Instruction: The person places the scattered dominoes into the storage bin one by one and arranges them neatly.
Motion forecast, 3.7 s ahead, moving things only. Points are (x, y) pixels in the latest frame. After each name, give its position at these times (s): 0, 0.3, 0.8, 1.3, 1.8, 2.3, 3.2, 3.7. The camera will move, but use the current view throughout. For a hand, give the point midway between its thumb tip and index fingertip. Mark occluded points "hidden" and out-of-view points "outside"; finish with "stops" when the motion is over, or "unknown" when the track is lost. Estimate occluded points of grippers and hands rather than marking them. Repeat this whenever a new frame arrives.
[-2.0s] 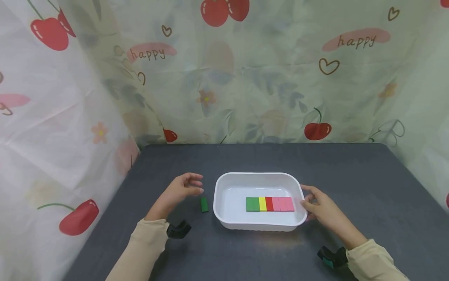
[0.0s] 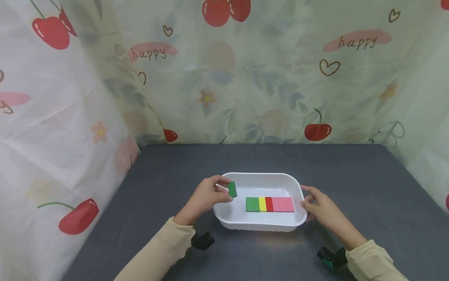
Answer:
green domino: (232, 189) (243, 195) (244, 199) (243, 202) stops
left hand: (231, 188) (242, 195) (242, 199) (241, 202) stops

